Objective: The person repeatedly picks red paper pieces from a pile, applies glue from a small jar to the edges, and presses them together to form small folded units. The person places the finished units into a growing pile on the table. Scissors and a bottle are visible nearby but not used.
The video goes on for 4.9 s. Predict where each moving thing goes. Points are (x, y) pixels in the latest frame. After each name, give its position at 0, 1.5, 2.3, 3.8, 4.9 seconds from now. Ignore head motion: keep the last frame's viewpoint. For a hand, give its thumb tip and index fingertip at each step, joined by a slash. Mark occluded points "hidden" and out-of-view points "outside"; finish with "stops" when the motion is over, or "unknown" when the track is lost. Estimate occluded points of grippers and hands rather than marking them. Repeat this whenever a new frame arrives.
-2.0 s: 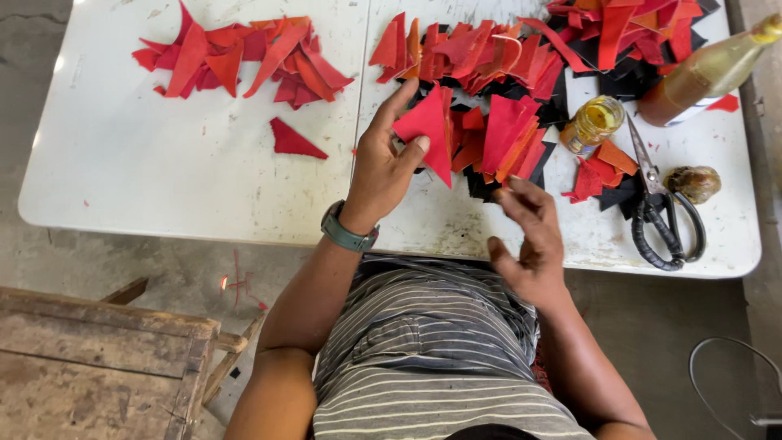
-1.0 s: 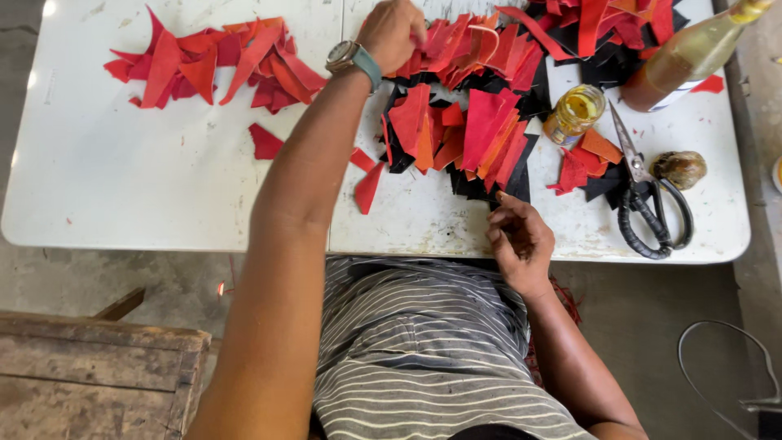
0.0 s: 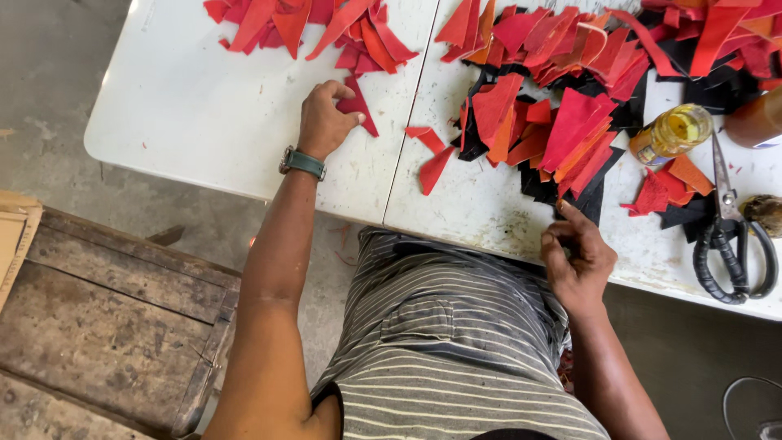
crimson triangular piece: (357, 105) (542, 169) (539, 169) (548, 111) (552, 160)
left hand: (362, 118)/(345, 95) (525, 162)/(546, 125) (527, 159)/(548, 126) (538, 174)/(550, 91) (515, 212)/(555, 145)
right hand: (553, 234)/(563, 208) (618, 243)/(629, 179) (551, 250)/(550, 213) (543, 239)/(550, 204) (586, 187)/(599, 133)

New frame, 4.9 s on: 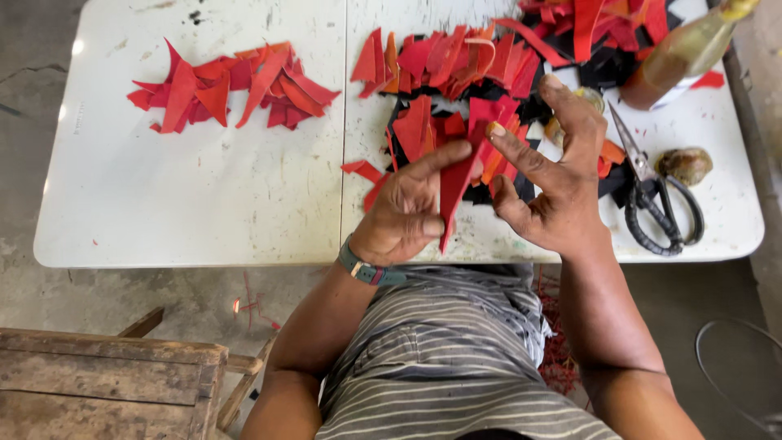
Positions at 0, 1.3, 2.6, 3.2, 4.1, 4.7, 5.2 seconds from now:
crimson triangular piece: (462, 169) (416, 55) stops
red tapered piece: hidden hidden hidden (433, 136) (436, 219) (472, 192) (474, 200)
long orange-red pointed piece: (264, 79) hidden (302, 160) stops
bunch of red scraps: (299, 97) (294, 105) (337, 172) (328, 187) stops
left hand: (440, 225)/(462, 154) (327, 86)/(285, 42) (351, 183)/(368, 170) (430, 136)/(408, 105) (435, 199)/(435, 179) (463, 187)/(472, 149) (466, 193)/(480, 150)
right hand: (503, 184)/(494, 136) (504, 241)/(512, 202) (501, 231)/(504, 202) (466, 193)/(505, 136) (579, 164)/(580, 118) (566, 219)/(562, 168) (517, 225)/(509, 176)

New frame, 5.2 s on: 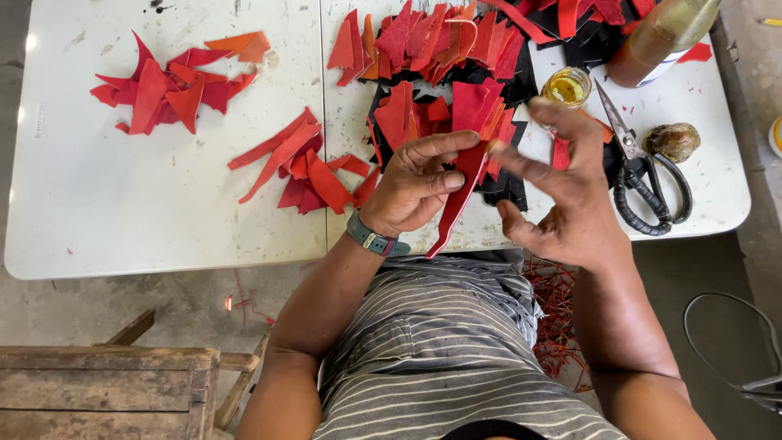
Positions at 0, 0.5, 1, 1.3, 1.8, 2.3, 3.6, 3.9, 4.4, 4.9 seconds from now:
red tapered piece: (462, 186) (455, 182) (454, 177) (451, 166) (446, 157) (453, 145) (430, 114) (422, 100) (430, 104) (446, 123)
left hand: (453, 179)/(466, 133) (449, 170)/(461, 128) (448, 166)/(456, 126) (442, 174)/(444, 138) (439, 173)/(439, 140) (454, 168)/(453, 124) (446, 161)/(437, 108) (451, 161)/(423, 80) (440, 177)/(430, 83) (442, 199)/(448, 104)
right hand: (506, 209)/(497, 160) (485, 219)/(475, 180) (481, 218)/(475, 188) (568, 133)/(580, 109) (569, 121)/(572, 95) (497, 211)/(479, 137) (500, 223)/(465, 153) (483, 225)/(463, 155) (475, 243)/(467, 197) (472, 235)/(466, 182)

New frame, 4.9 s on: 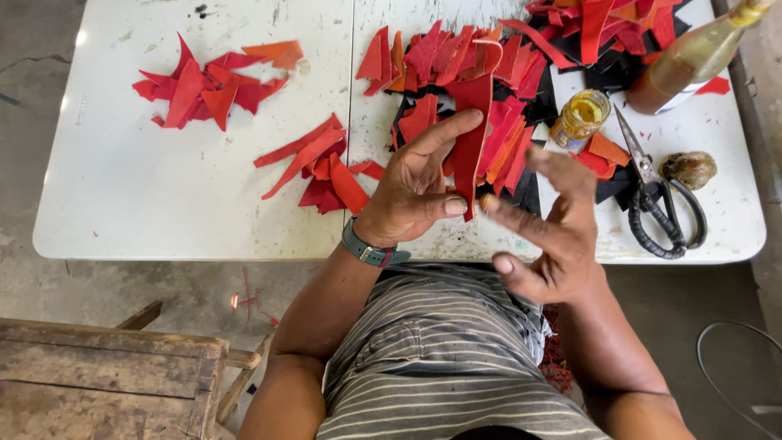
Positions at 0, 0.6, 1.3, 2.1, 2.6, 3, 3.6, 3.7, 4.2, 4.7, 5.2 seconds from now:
red tapered piece: (470, 137) (476, 154) (402, 84) (385, 43) (373, 51) stops
long orange-red pointed piece: (307, 156) (307, 156) (307, 156) (307, 156) (307, 156) (307, 156) (307, 156) (308, 153) (310, 161) (340, 178) (432, 180)
left hand: (462, 208)/(473, 120) (458, 225)/(477, 137) (403, 79)/(394, 62) (397, 67)/(402, 60) (391, 209)/(375, 181) (394, 205)/(380, 179) (300, 189)/(285, 166) (322, 201)/(311, 181) (317, 158)/(302, 155) (338, 183)/(339, 178) (436, 192)/(432, 180)
right hand: (489, 245)/(486, 193) (499, 214)/(498, 162) (544, 209)/(561, 174) (537, 215)/(553, 179) (540, 197)/(571, 158) (545, 190)/(581, 152) (547, 189)/(577, 160) (546, 191)/(574, 162) (544, 197)/(571, 172) (539, 193)/(564, 166) (477, 202)/(494, 166)

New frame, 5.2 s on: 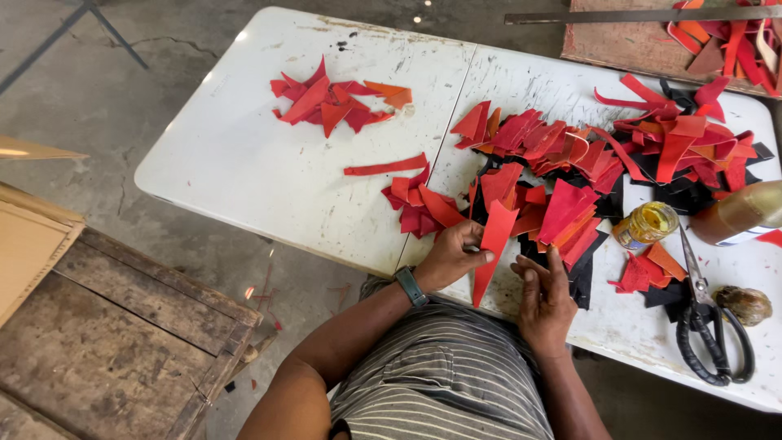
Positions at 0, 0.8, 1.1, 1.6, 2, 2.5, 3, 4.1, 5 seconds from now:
long orange-red pointed piece: (494, 242) (497, 251) (517, 251) (653, 296) (658, 353) (670, 332) (681, 320) (753, 366) (673, 308)
left hand: (493, 254)/(491, 243) (497, 257)/(495, 253) (524, 269)/(537, 255) (631, 312)/(648, 278) (645, 375)/(679, 314) (661, 367)/(681, 287) (668, 349)/(686, 297) outside (639, 308)/(640, 288)
right hand: (531, 274)/(557, 248) (496, 277)/(541, 239) (537, 279)/(583, 224) (769, 331)/(748, 222) outside outside outside outside (737, 339)/(776, 246)

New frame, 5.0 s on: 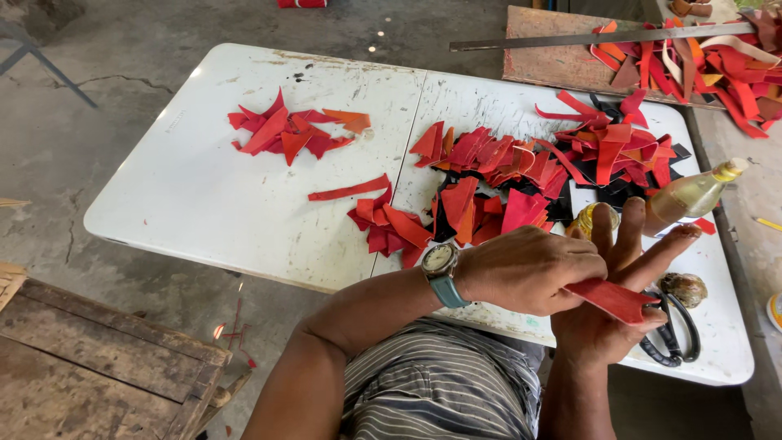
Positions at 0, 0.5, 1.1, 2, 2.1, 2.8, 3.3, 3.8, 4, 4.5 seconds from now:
long orange-red pointed piece: (613, 299) (553, 272) (597, 314) (600, 282) (598, 286) (521, 250) (571, 282) (596, 286) (586, 298) (579, 291)
left hand: (589, 303)/(587, 284) (557, 301)/(544, 309) (613, 333)/(628, 299) (603, 293)/(614, 284) (598, 291)/(613, 282) (545, 256)/(549, 262) (579, 285)/(590, 266) (583, 290)/(575, 273) (583, 306)/(592, 284) (583, 302)/(597, 282)
right hand: (668, 321)/(691, 234) (576, 279)/(655, 229) (718, 324)/(732, 238) (664, 314)/(708, 243) (673, 314)/(691, 238) (676, 286)/(658, 220) (674, 294)/(623, 213) (662, 295)/(637, 212) (676, 290)/(655, 208) (661, 304)/(670, 217)

